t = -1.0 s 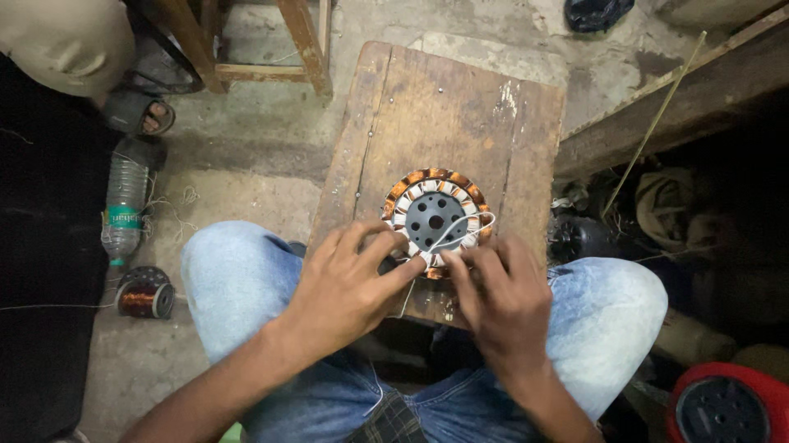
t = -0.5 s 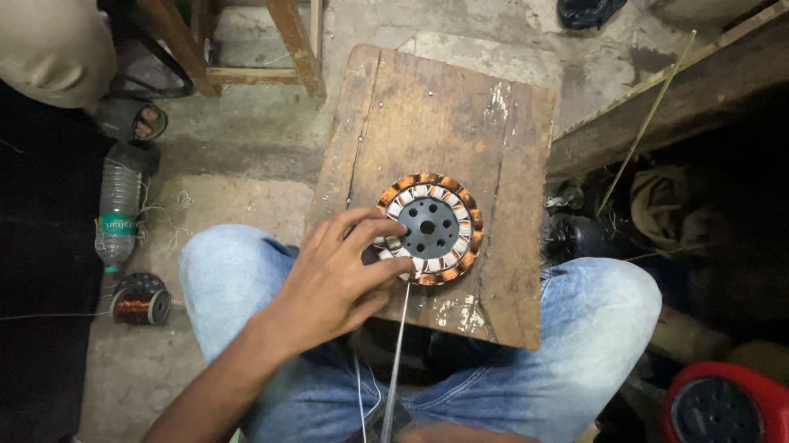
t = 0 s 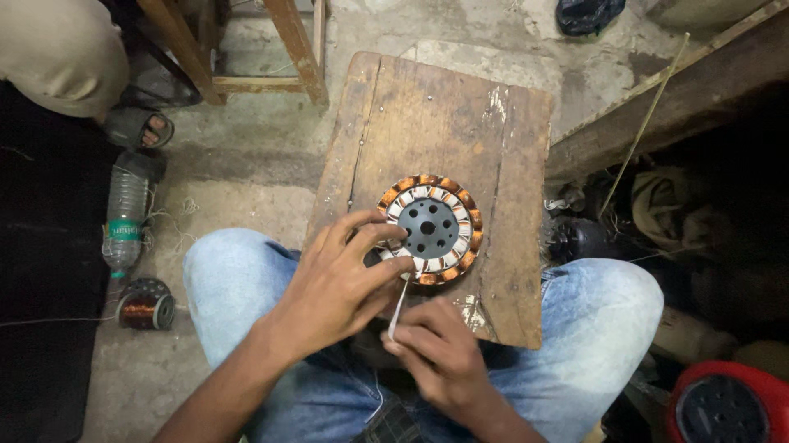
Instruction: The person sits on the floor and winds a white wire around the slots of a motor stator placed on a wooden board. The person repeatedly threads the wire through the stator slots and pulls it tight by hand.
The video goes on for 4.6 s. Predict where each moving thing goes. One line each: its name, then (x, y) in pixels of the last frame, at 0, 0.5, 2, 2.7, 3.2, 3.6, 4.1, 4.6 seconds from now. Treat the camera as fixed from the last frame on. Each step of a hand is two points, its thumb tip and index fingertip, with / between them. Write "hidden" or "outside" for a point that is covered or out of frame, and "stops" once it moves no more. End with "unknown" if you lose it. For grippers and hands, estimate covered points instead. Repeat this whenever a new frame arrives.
thin white wire: (399, 304) (412, 307) (402, 304) (407, 289) (395, 289) (397, 293) (392, 291) (373, 299)
flat translucent white strip: (392, 330) (411, 395) (399, 391) (434, 396) (427, 323) (411, 332) (410, 356) (410, 377)
left hand: (391, 288)/(409, 261) (402, 284)/(410, 260) (396, 275)/(414, 252) (403, 359)/(420, 339) (388, 352)/(400, 339) (400, 351)/(402, 335) (394, 349)/(395, 335) (365, 361)/(364, 345)
right hand: (391, 342)/(395, 332) (422, 403)/(411, 406) (417, 397)/(404, 395) (438, 418)/(443, 409) (461, 346)/(471, 332) (421, 287)/(418, 265) (430, 306)/(418, 281) (460, 409)/(457, 403)

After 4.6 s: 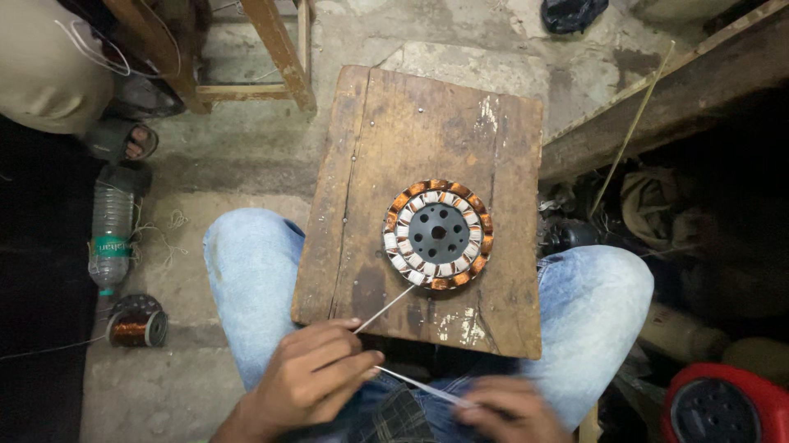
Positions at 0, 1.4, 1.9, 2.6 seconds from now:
thin white wire: (382, 311) (285, 311) stops
flat translucent white strip: (419, 385) (419, 368) (485, 355) (476, 347)
left hand: (376, 373)/(374, 357) (335, 391)/(351, 384) (241, 413)/(259, 417) (450, 383)/(449, 339)
right hand: (467, 413)/(464, 407) (493, 380)/(490, 363) (617, 290)/(619, 282) (474, 363)/(484, 351)

